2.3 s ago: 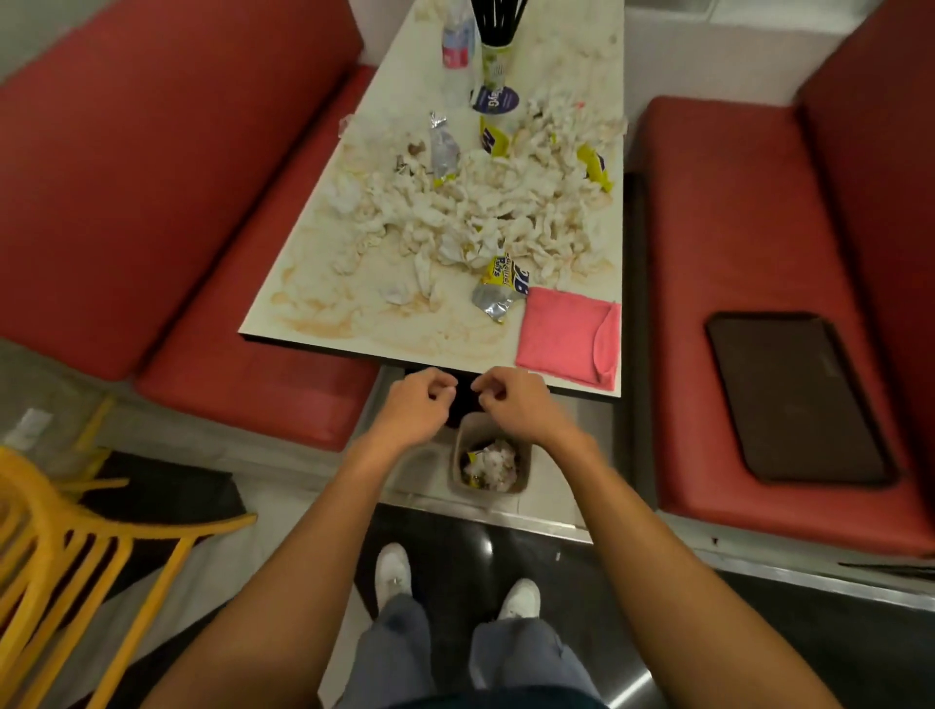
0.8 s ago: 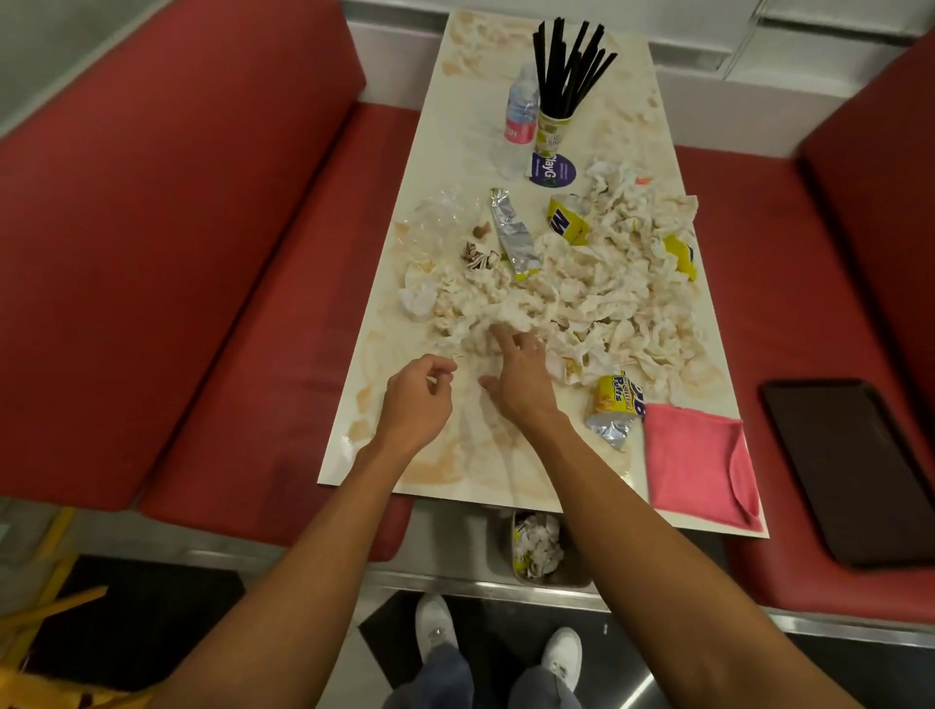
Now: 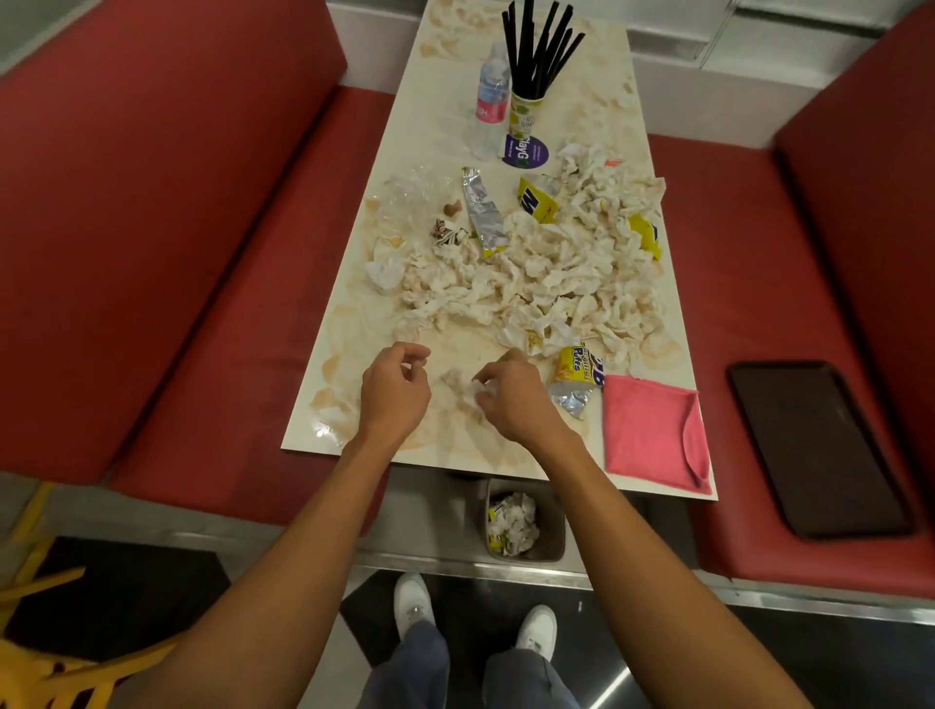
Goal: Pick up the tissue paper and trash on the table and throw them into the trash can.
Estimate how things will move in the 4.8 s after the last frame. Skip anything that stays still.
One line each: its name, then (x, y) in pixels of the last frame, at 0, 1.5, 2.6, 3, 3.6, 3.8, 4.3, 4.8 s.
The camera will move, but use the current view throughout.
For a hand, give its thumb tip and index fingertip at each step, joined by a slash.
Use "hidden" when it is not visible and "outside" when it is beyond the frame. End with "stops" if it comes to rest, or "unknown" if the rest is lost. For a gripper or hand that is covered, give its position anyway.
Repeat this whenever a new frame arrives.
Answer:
wad of crumpled tissues: (479, 387) (361, 341) (381, 354) (375, 358) (371, 361) (361, 362) (364, 359) (400, 346)
left hand: (413, 363)/(427, 353) (345, 319)/(367, 328) (363, 330)/(386, 337) (358, 335)/(381, 344) (353, 340)/(377, 347) (345, 341)/(368, 349) (346, 339)/(369, 346) (382, 319)/(407, 330)
right hand: (484, 391)/(480, 382) (416, 327)/(413, 299) (477, 261)/(467, 244) (478, 305)/(471, 299) (458, 338)/(437, 333) (453, 353)/(445, 350) (444, 357)/(431, 357) (458, 267)/(459, 256)

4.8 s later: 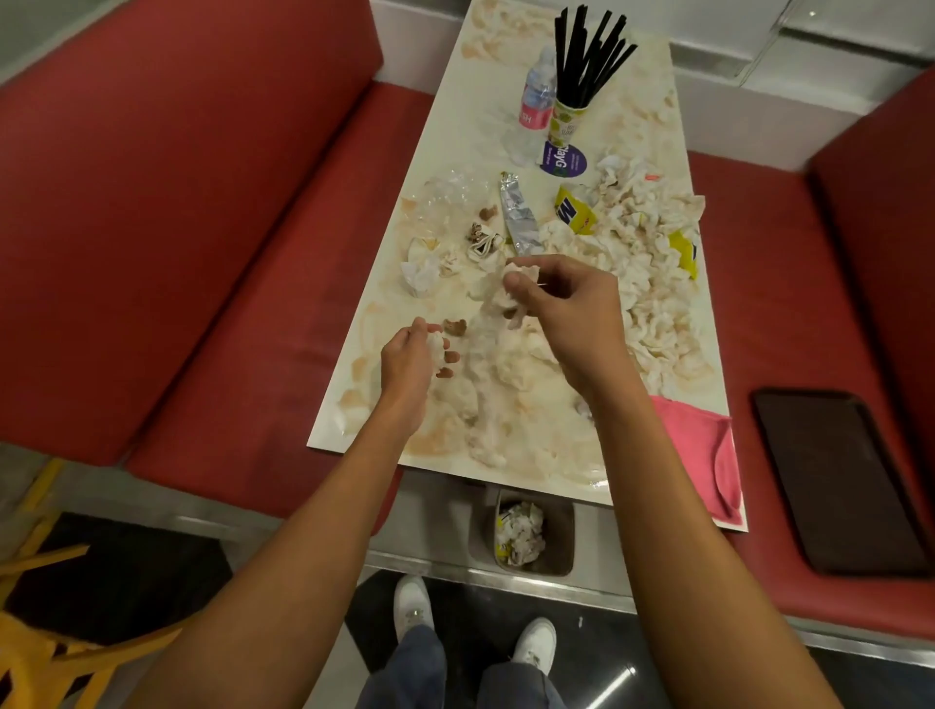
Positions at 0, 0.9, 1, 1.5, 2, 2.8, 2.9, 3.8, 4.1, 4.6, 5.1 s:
wad of crumpled tissues: (435, 351) (432, 370) (440, 373) (449, 366) (442, 378) (421, 378) (424, 378) (419, 374) (415, 371) (412, 370) (408, 375)
small bunch of stained tissues: hidden (513, 334) (513, 334) (513, 334) (513, 334) (513, 334) (513, 334) (493, 319) (497, 299) (502, 292) (468, 305)
left hand: (419, 322)/(442, 335) (429, 315)/(430, 339) (434, 314)/(433, 339) (443, 322)/(435, 347) (438, 329)/(435, 349) (423, 338)/(409, 358) (424, 336)/(410, 359) (424, 329)/(410, 350) (419, 328)/(404, 348) stops
right hand: (510, 277)/(511, 265) (445, 427)/(479, 342) (425, 436)/(460, 345) (468, 378)/(475, 353) (457, 357)/(453, 350) (458, 433)/(462, 392) (459, 439)/(457, 408) (480, 355)/(480, 332) (490, 324)/(487, 307) (490, 313)/(501, 302) (444, 333)/(456, 328)

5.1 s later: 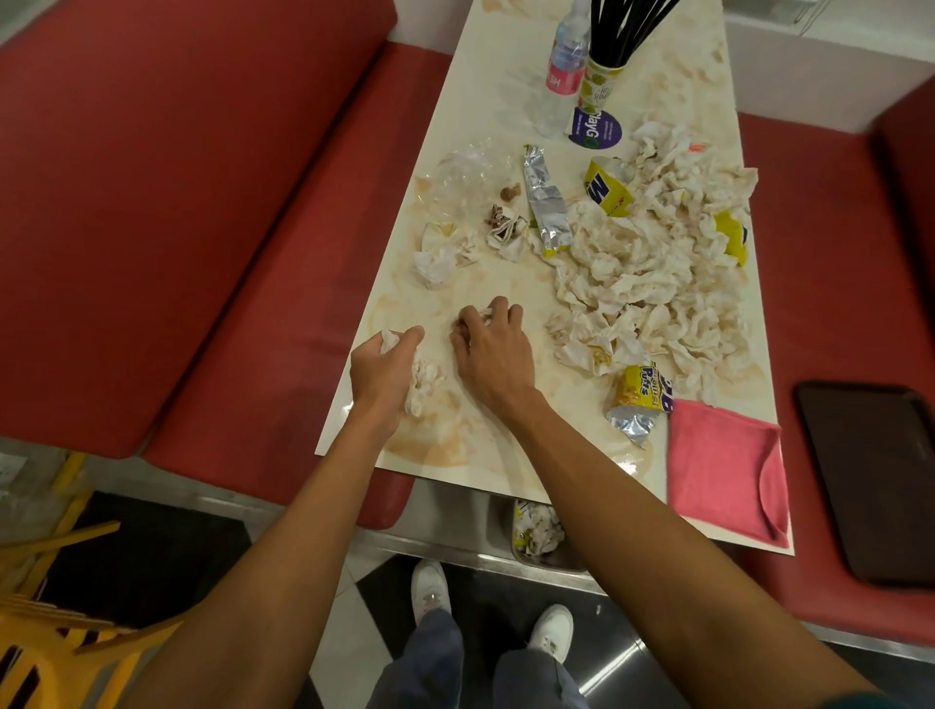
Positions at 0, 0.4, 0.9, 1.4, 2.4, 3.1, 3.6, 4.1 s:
wad of crumpled tissues: (421, 382) (450, 407) (566, 533) (603, 622) (519, 532) (557, 521) (543, 528) (543, 528)
small bunch of stained tissues: (485, 322) (527, 429) outside outside (576, 534) hidden hidden hidden
left hand: (425, 331)/(411, 355) (460, 357)/(446, 381) (598, 493)/(582, 525) (631, 586)/(625, 618) (524, 500)/(521, 520) (564, 530)/(561, 510) (581, 540)/(573, 525) (627, 569)/(620, 556)
right hand: (460, 331)/(474, 325) (484, 399)/(493, 395) (630, 521)/(637, 522) (668, 622)/(672, 625) (559, 517)/(559, 507) (601, 526)/(598, 516) (610, 556)/(602, 541) (660, 594)/(642, 562)

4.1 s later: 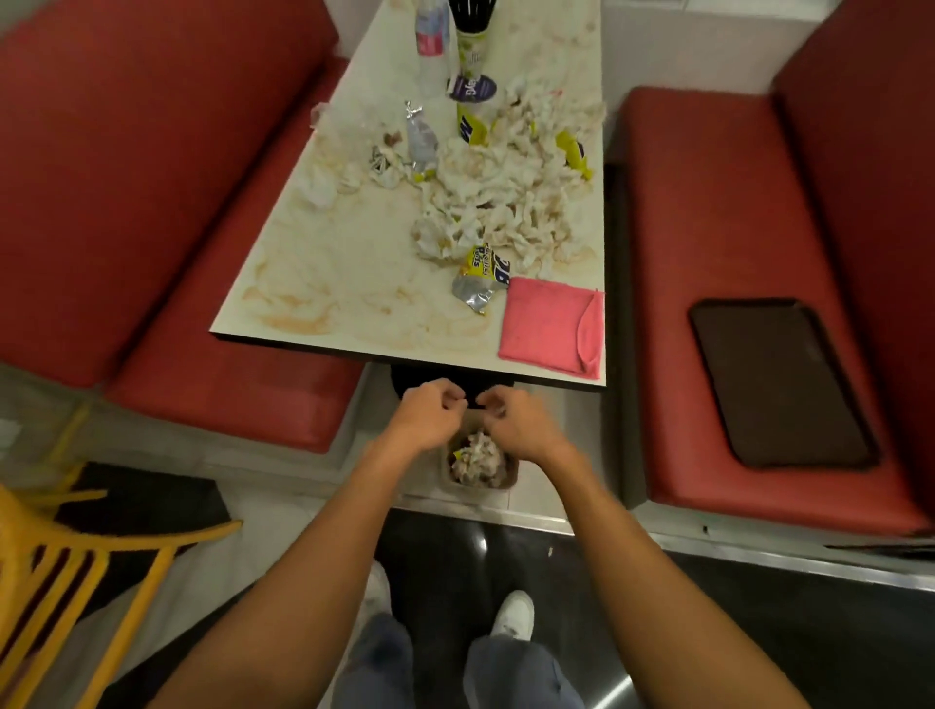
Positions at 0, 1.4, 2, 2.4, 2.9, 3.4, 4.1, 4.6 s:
yellow and silver snack wrapper: (479, 276) (462, 254) (423, 258) (420, 246) (401, 254) (392, 255) (364, 240) (382, 238)
left hand: (462, 402)/(462, 398) (426, 217)/(429, 205) (399, 212)/(398, 228) (398, 204)/(406, 221) (389, 199)/(392, 229) (380, 209)/(381, 230) (345, 190)/(347, 217) (371, 195)/(370, 212)
right hand: (486, 417)/(480, 401) (434, 255)/(443, 236) (404, 250)/(403, 231) (406, 243)/(414, 223) (390, 242)/(401, 230) (398, 243)/(388, 233) (396, 232)/(392, 230) (376, 217)/(386, 211)

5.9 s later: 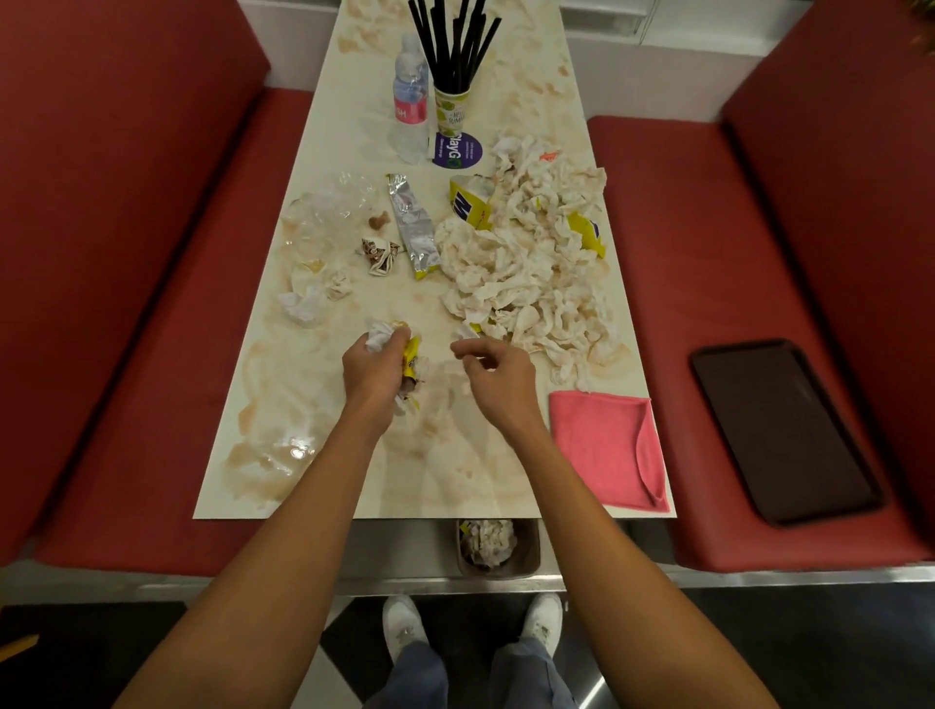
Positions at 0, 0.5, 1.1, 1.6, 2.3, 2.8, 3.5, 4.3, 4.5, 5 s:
yellow and silver snack wrapper: (411, 358) (474, 334) (500, 326) (487, 321) (486, 447) (535, 596) (499, 553) (489, 526) (509, 537) (514, 559)
large bunch of stained tissues: (562, 320) (567, 314) (555, 315) (566, 291) (546, 453) (576, 608) (537, 563) (494, 548) stops
left hand: (406, 332)/(403, 348) (468, 303)/(460, 324) (495, 299)/(486, 316) (484, 288)/(477, 302) (480, 397)/(466, 421) (520, 548)/(511, 574) (489, 529)/(482, 537) (484, 506)/(470, 507) (508, 510)/(489, 502) (497, 539)/(494, 531)
right hand: (475, 362)/(456, 349) (580, 316)/(586, 288) (563, 307)/(565, 293) (585, 257)/(589, 246) (556, 415)/(556, 406) (574, 564)/(572, 551) (539, 542)/(543, 532) (524, 527)/(523, 515) (537, 522)/(535, 515) (535, 543)/(527, 533)

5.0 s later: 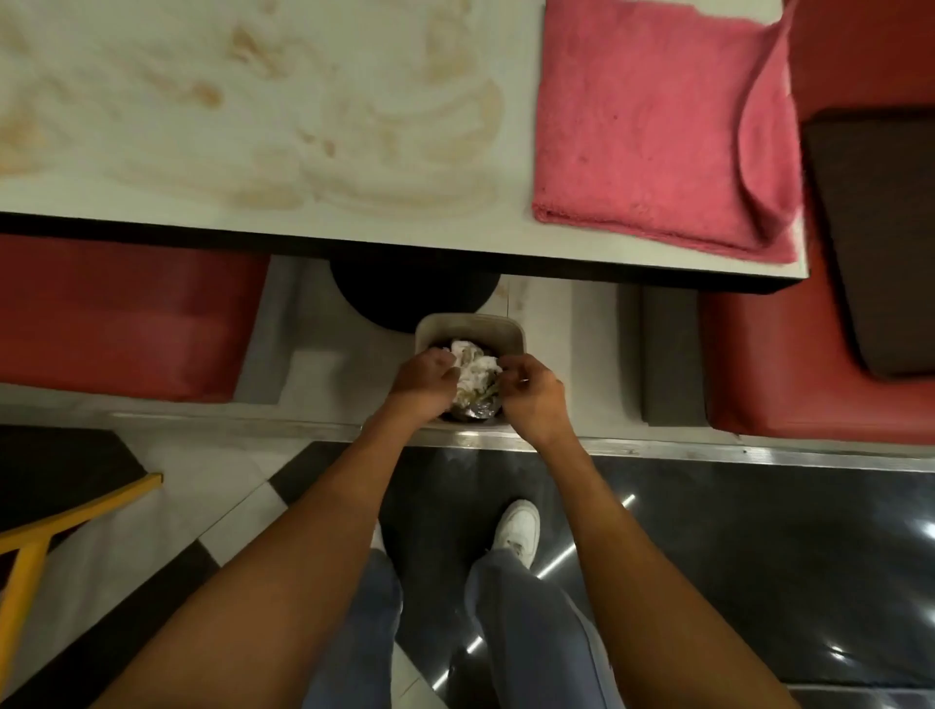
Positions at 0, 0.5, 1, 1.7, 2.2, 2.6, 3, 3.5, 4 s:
left hand: (458, 371)/(457, 363) (414, 394)/(418, 379) (347, 202)/(368, 180) outside outside outside outside outside outside
right hand: (512, 378)/(503, 366) (473, 408)/(449, 397) (498, 222)/(440, 203) outside outside outside outside outside outside

